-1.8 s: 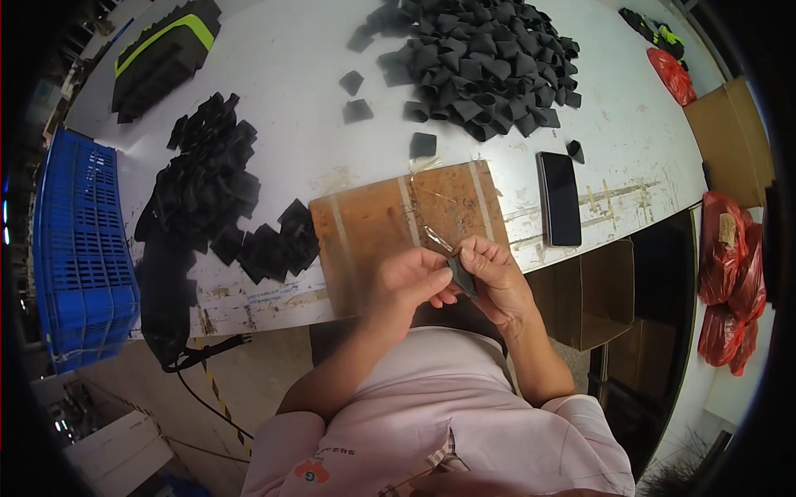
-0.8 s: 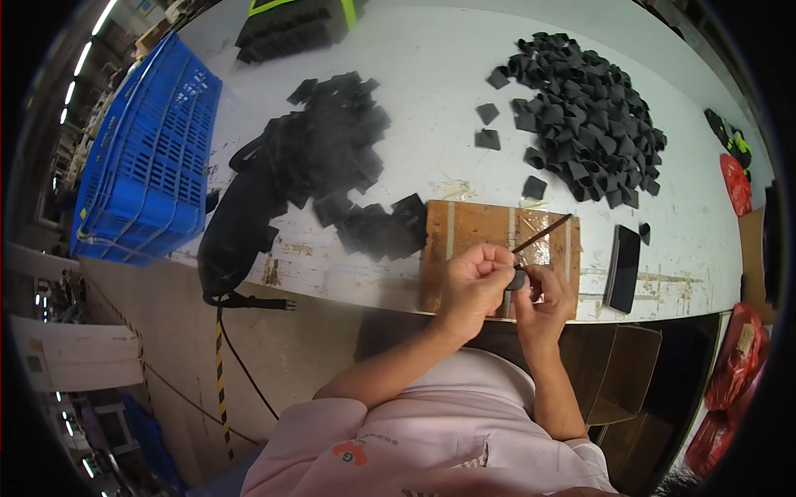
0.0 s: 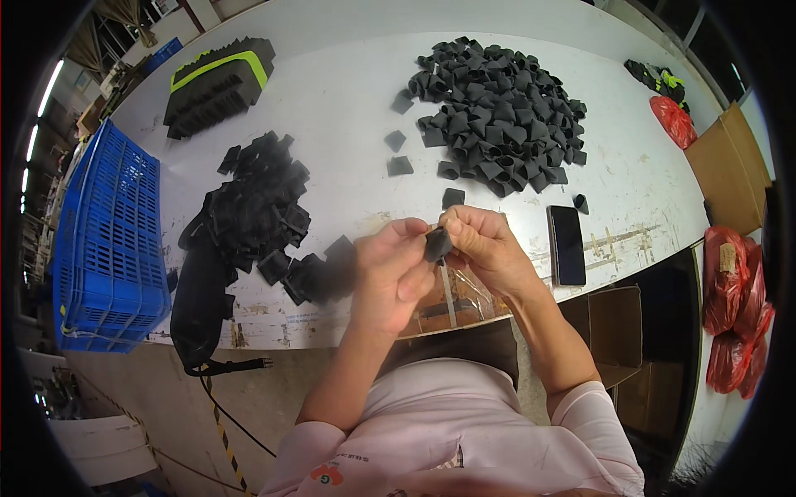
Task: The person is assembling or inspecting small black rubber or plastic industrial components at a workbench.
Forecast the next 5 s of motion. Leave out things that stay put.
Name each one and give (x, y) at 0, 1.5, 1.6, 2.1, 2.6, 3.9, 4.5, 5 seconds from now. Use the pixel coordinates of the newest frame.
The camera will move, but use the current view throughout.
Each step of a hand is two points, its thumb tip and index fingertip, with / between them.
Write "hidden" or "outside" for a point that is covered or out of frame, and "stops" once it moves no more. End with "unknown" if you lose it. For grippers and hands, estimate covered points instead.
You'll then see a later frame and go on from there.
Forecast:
small black fabric sleeve: (437, 245) (434, 239) (423, 236) (440, 237) (438, 240) hidden hidden hidden
small black fabric sleeve: hidden hidden hidden hidden hidden (277, 267) (363, 261) (373, 272)
left hand: (418, 240)/(426, 224) (399, 230)/(405, 221) (395, 230)/(401, 220) (418, 237)/(424, 214) (422, 231)/(422, 226) (276, 270)/(265, 269) (344, 253)/(345, 251) (360, 269)/(360, 266)
right hand: (450, 216)/(451, 247) (468, 244)/(458, 220) (443, 249)/(438, 231) (447, 258)/(452, 237) (446, 258)/(449, 242) (496, 254)/(481, 267) (373, 270)/(390, 277) (369, 287)/(387, 278)

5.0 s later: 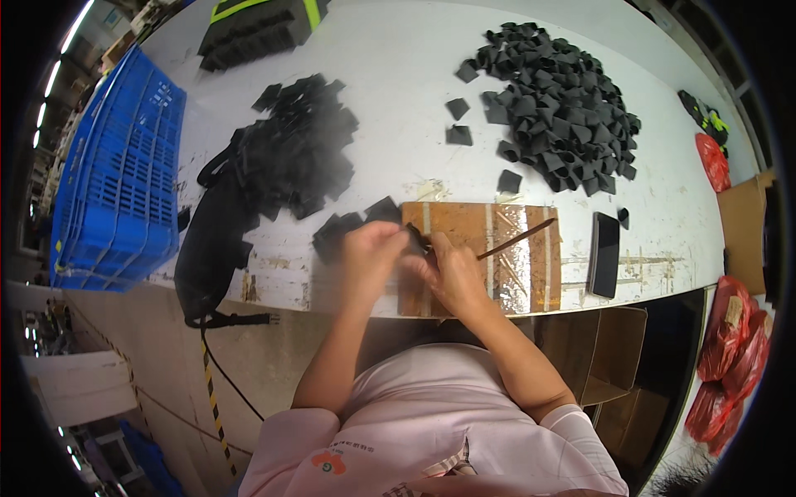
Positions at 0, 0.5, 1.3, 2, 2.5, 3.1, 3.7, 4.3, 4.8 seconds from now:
small black fabric sleeve: (415, 241) (441, 243) (513, 236) (508, 219) (523, 227) (526, 224) (521, 220) (507, 225) (503, 224)
left hand: (402, 235)/(402, 232) (428, 250)/(425, 240) (488, 216)/(499, 209) (473, 215)/(488, 201) (506, 218)/(521, 208) (508, 221)/(518, 210) (521, 222)/(514, 215) (502, 223)/(498, 202) (480, 227)/(489, 232)
right hand: (410, 257)/(429, 250) (449, 255)/(452, 244) (532, 217)/(530, 244) (512, 244)/(528, 225) (520, 248)/(534, 220) (518, 235)/(530, 227) (517, 230)/(524, 221) (520, 237)/(526, 221) (516, 238)/(524, 227)

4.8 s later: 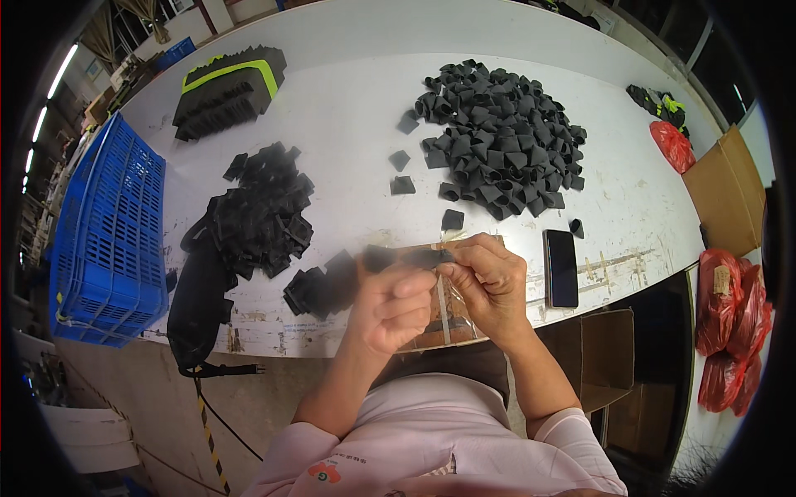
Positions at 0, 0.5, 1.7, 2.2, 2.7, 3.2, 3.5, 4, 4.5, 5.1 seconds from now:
small black fabric sleeve: (425, 258) (447, 247) hidden hidden hidden hidden hidden hidden hidden hidden
small black fabric sleeve: hidden hidden (444, 316) (436, 300) (441, 304) (437, 265) (443, 262) (449, 263) (430, 254) (417, 259)
left hand: (406, 264)/(410, 267) (435, 244)/(433, 241) (414, 303)/(425, 303) (443, 316)/(440, 314) (433, 305)/(433, 294) (414, 258)/(422, 243) (440, 255)/(443, 230) (437, 252)/(438, 244) (398, 244)/(397, 236) (383, 258)/(385, 254)
right hand: (442, 269)/(446, 258) (443, 259)/(450, 257) (443, 305)/(439, 301) (438, 316)/(445, 309) (455, 301)/(452, 302) (449, 242)/(447, 266) (458, 266)/(467, 242) (435, 283)/(457, 249) (444, 262)/(446, 245) (445, 263)/(446, 260)

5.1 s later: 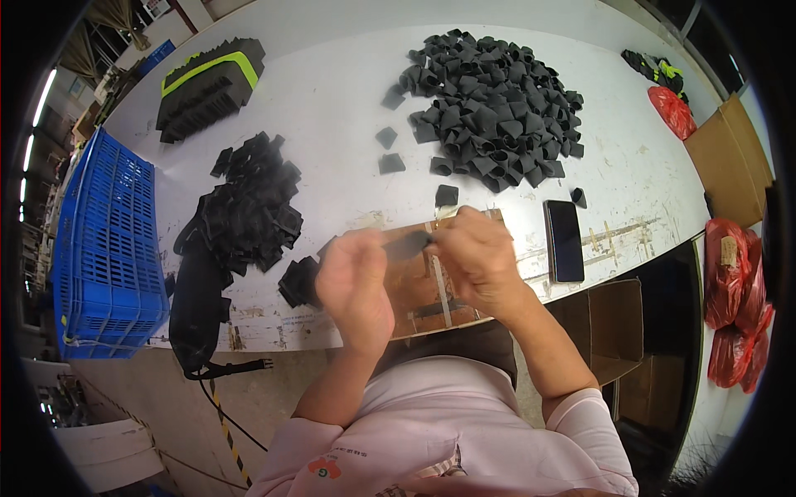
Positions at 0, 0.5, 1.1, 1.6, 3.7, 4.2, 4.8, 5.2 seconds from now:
small black fabric sleeve: (407, 245) (436, 236) (429, 237) (449, 275) hidden hidden hidden hidden
bunch of flat black fabric pieces: (301, 280) (301, 280) (301, 280) (301, 280) (318, 275) (318, 250) (377, 259) (372, 261)
left hand: (370, 247)/(372, 242) (429, 242)/(424, 229) (415, 244)/(415, 231) (438, 295)/(426, 277) (343, 303)/(338, 275) (312, 249)/(315, 240) (350, 250)/(340, 232) (385, 287)/(384, 273)
right hand: (438, 247)/(439, 244) (439, 249)/(450, 236) (439, 249)/(447, 244) (462, 278)/(450, 298) (418, 314)/(420, 311) (432, 316)/(434, 314) (438, 314)/(439, 313) (438, 312)/(441, 310)

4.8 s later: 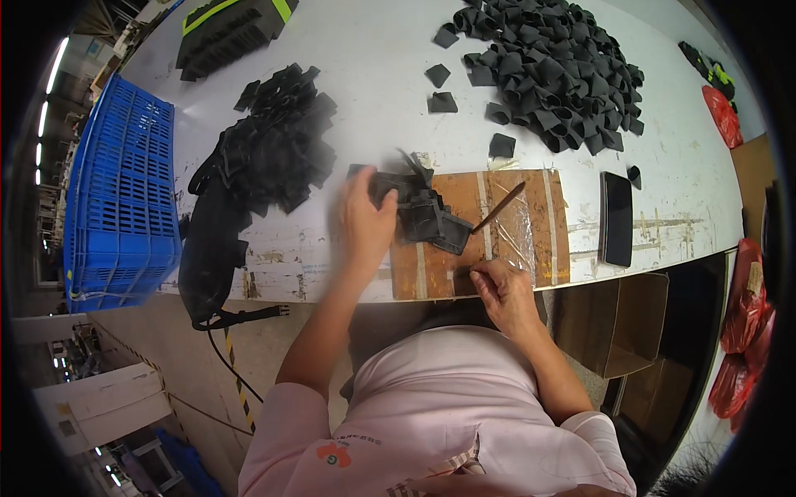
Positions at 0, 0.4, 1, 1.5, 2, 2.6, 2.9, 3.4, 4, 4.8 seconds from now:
small black fabric sleeve: hidden hidden (469, 256) (472, 275) (477, 266) (498, 194) (486, 192) (494, 193) (479, 184) (486, 195)
left hand: (386, 194)/(375, 173) (422, 239)/(422, 223) (442, 256)/(444, 252) (463, 272)/(464, 270) (465, 261)/(461, 247) (460, 191)/(477, 168) (457, 175)/(469, 160) (470, 193)/(479, 161) (431, 173)/(443, 163) (465, 194)/(463, 185)
right hand: (477, 276)/(479, 275) (478, 274)/(482, 271) (474, 271)/(479, 255) (464, 289)/(473, 267) (480, 261)/(483, 256) (522, 169)/(518, 205) (502, 164)/(502, 202) (508, 176)/(505, 200) (495, 210)/(515, 188) (493, 211)/(505, 195)

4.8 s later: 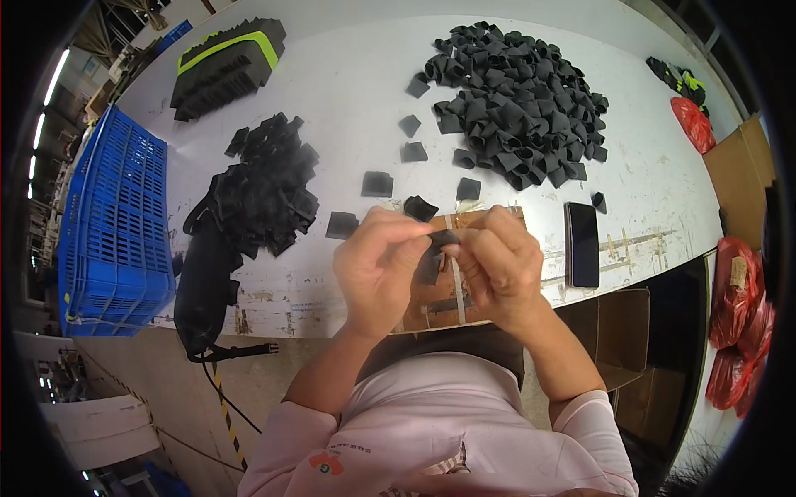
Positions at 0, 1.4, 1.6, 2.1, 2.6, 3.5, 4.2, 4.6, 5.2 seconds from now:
small black fabric sleeve: hidden (446, 295) (444, 283) (461, 275) (457, 248) (458, 233) (465, 237) (440, 231) (457, 238)
left hand: (426, 239)/(424, 232) (426, 286)/(432, 281) (439, 289)/(437, 285) (442, 275)/(441, 268) (427, 241)/(435, 217) (439, 223)/(445, 218) (463, 240)/(465, 222) (394, 222)/(412, 215) (450, 244)/(456, 226)
right hand: (452, 251)/(460, 238) (449, 280)/(442, 285) (458, 278)/(469, 267) (472, 275)/(473, 265) (485, 218)/(479, 247) (450, 246)/(461, 238) (452, 254)/(463, 241) (458, 253)/(470, 235) (464, 251)/(468, 236)

